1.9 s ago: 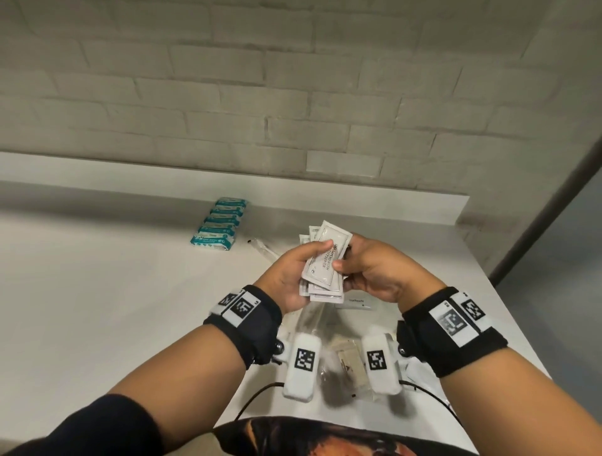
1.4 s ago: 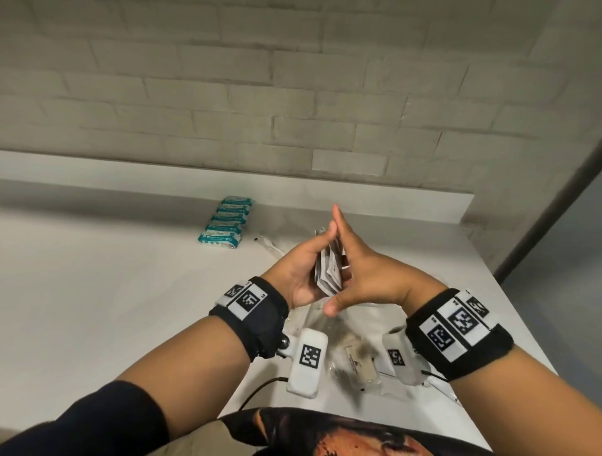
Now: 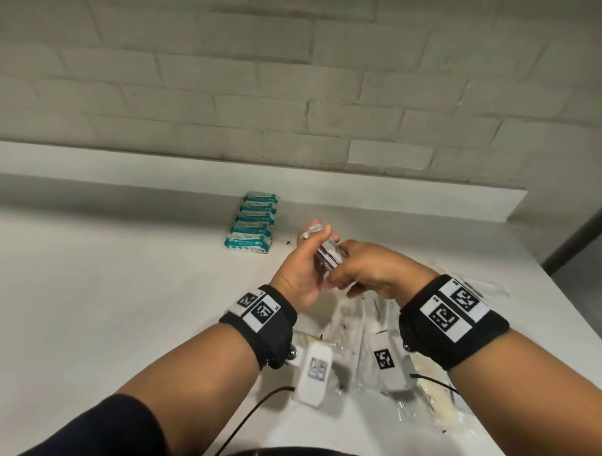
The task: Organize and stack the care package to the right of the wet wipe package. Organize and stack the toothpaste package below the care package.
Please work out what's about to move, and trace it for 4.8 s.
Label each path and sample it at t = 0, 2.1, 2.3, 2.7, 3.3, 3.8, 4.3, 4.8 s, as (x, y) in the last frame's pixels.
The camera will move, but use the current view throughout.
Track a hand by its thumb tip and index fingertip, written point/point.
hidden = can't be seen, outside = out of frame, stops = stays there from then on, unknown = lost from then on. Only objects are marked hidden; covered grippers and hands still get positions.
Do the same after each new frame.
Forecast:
stack of white care sachets: (327, 250) (313, 203) stops
left hand: (332, 224)/(327, 224) (293, 194)/(297, 199) (298, 194)/(301, 201) (302, 195)/(301, 201) (297, 287)/(304, 292) (315, 333)/(309, 311) (324, 349)/(303, 331) (410, 333)/(415, 314)
right hand: (325, 286)/(325, 262) (337, 201)/(337, 199) (332, 201)/(329, 202) (339, 207)/(337, 206) (393, 292)/(380, 289) (431, 315)/(422, 301) (450, 328)/(449, 308) (505, 418)/(486, 385)

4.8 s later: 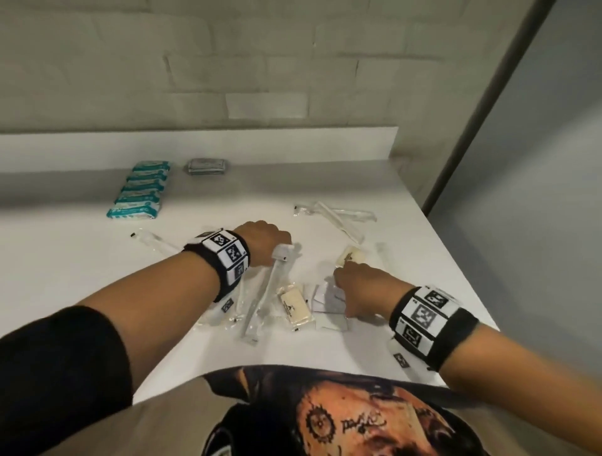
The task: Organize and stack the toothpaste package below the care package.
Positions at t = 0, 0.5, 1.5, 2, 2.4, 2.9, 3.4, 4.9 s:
bunch of white toothpaste sachets: (328, 299) (322, 287) (375, 296) (356, 281) (310, 196) (233, 174) (231, 178) (239, 187)
left hand: (279, 260)/(287, 245) (291, 259)/(281, 241) (333, 299)/(333, 273) (347, 273)/(334, 252) (285, 206)/(297, 202) (238, 190)/(244, 181) (230, 186)/(241, 176) (219, 174)/(228, 159)
right hand: (350, 309)/(341, 289) (346, 290)/(332, 285) (367, 302)/(394, 307) (375, 310)/(381, 307) (315, 204)/(314, 183) (288, 175)/(270, 171) (276, 181)/(276, 160) (237, 197)/(234, 184)

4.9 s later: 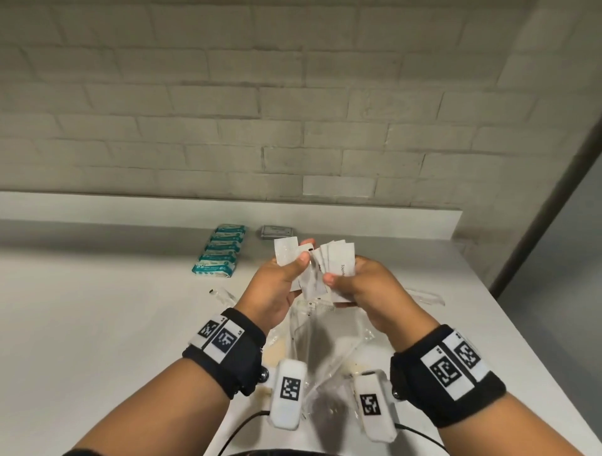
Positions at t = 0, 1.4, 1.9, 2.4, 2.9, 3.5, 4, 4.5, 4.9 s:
bunch of white toothpaste sachets: (320, 265) (314, 271) (281, 281) (264, 284) (238, 254) (277, 262) (272, 249) stops
left hand: (307, 253)/(315, 241) (301, 264)/(305, 262) (293, 267)/(306, 273) (281, 279)/(288, 275) (249, 232)/(249, 233) (266, 263)/(266, 261) (270, 259)/(268, 253) (271, 259)/(266, 253) (266, 252)/(260, 250)
right hand: (322, 277)/(319, 264) (306, 278)/(307, 263) (272, 296)/(306, 242) (260, 319)/(252, 227) (245, 255)/(240, 255) (273, 258)/(275, 262) (278, 262)/(282, 258) (278, 260)/(281, 254) (299, 264)/(297, 260)

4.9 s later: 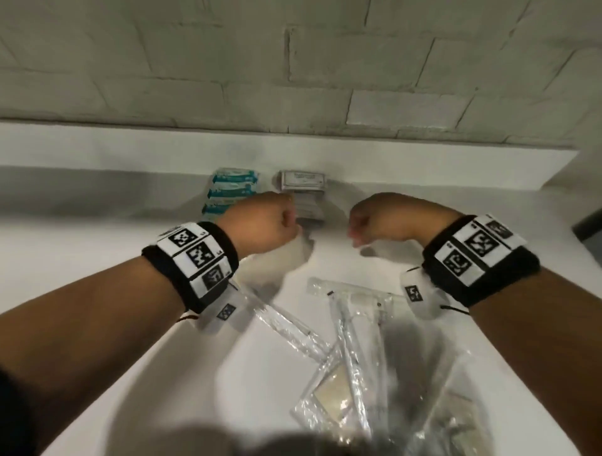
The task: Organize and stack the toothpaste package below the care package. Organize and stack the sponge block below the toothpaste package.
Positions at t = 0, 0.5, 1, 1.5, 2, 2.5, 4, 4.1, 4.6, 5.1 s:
wrapped beige sponge block: hidden outside (462, 385) (451, 410) (518, 374) (493, 366) (270, 366) (245, 378) (187, 384) (198, 396)
wrapped beige sponge block: hidden hidden hidden hidden hidden hidden (201, 340) (194, 344) (158, 326) (171, 330)
wrapped beige sponge block: (334, 393) (334, 393) (334, 393) (349, 413) (353, 397) (355, 345) (237, 321) (229, 324) (174, 291) (184, 295)
left hand: (302, 226)/(292, 221) (359, 405)/(344, 380) (347, 419)/(330, 367) outside/(361, 455) outside (432, 398)/(415, 376) (239, 342)/(272, 292) (221, 343)/(265, 305) (209, 334)/(214, 300) (209, 367)/(212, 303)
right hand: (354, 243)/(348, 235) (428, 365)/(443, 367) (500, 397)/(475, 364) (462, 444)/(445, 395) (537, 401)/(508, 351) (518, 404)/(508, 372) (294, 340)/(302, 342) (264, 344)/(281, 341) (210, 340)/(218, 358) (218, 333)/(226, 333)

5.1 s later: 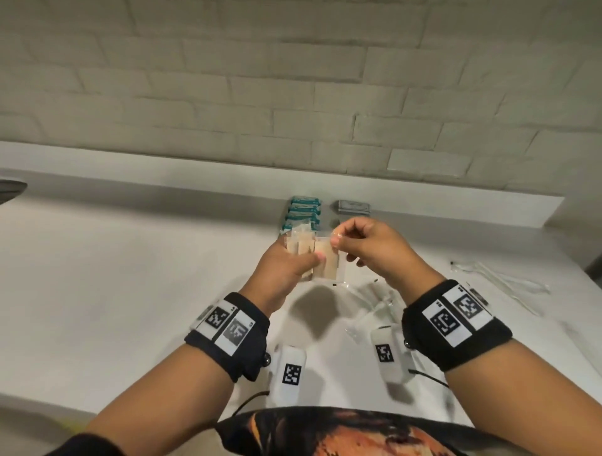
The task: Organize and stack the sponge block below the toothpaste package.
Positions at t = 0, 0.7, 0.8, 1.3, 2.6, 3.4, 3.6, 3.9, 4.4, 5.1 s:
wrapped beige sponge block: (326, 257) (309, 332) (309, 332) (309, 332) (309, 332) (309, 332) (309, 332) hidden hidden hidden
wrapped beige sponge block: hidden (273, 252) (277, 255) (297, 250) (285, 271) (306, 275) (307, 304) (312, 332) stops
wrapped beige sponge block: (303, 242) (253, 256) (252, 257) (262, 254) (261, 270) (262, 273) (257, 290) (263, 281) (284, 272) (312, 302)
wrapped beige sponge block: (293, 244) (250, 264) (249, 264) (268, 267) (271, 291) (271, 293) (252, 297) (243, 293) (260, 287) (257, 292)
left hand: (325, 256)/(321, 236) (274, 256)/(277, 252) (275, 256)/(274, 249) (286, 249)/(286, 244) (280, 266)/(289, 264) (284, 273)/(284, 265) (261, 274)/(262, 268) (262, 285)/(258, 275) (279, 272)/(280, 265) (249, 254)/(270, 263)
right hand: (330, 241)/(335, 240) (306, 285)/(307, 283) (306, 246)/(305, 253) (310, 248)/(310, 252) (277, 279)/(283, 269) (310, 265)/(315, 265) (315, 286)/(316, 286) (303, 295)/(307, 285) (294, 271)/(297, 271) (310, 280)/(312, 284)

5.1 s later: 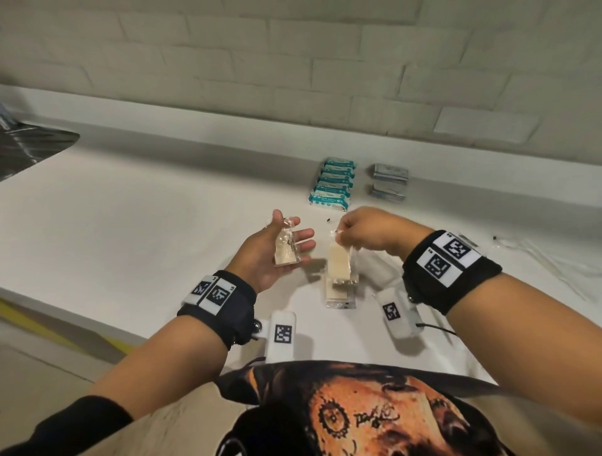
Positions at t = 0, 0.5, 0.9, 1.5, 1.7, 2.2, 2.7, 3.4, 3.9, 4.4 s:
wrapped beige sponge block: (340, 260) (337, 287) (337, 287) (337, 287) hidden hidden hidden hidden hidden hidden
wrapped beige sponge block: (286, 246) (300, 242) (316, 233) (349, 261) (340, 287) (335, 267) (329, 267) (326, 265) (366, 201) (386, 207)
left hand: (280, 208)/(300, 220) (282, 203)/(318, 220) (313, 231)/(315, 226) (311, 256)/(315, 253) (325, 274)/(321, 283) (332, 282)/(333, 282) (317, 275)/(316, 239) (325, 275)/(319, 242) (360, 215)/(369, 210) (379, 207)/(377, 205)
right hand: (339, 239)/(341, 243) (309, 244)/(311, 242) (331, 225)/(327, 219) (345, 235)/(349, 241) (334, 258)/(338, 253) (337, 285)/(342, 282) (335, 286)/(336, 259) (330, 281)/(332, 263) (365, 213)/(365, 210) (391, 211)/(392, 211)

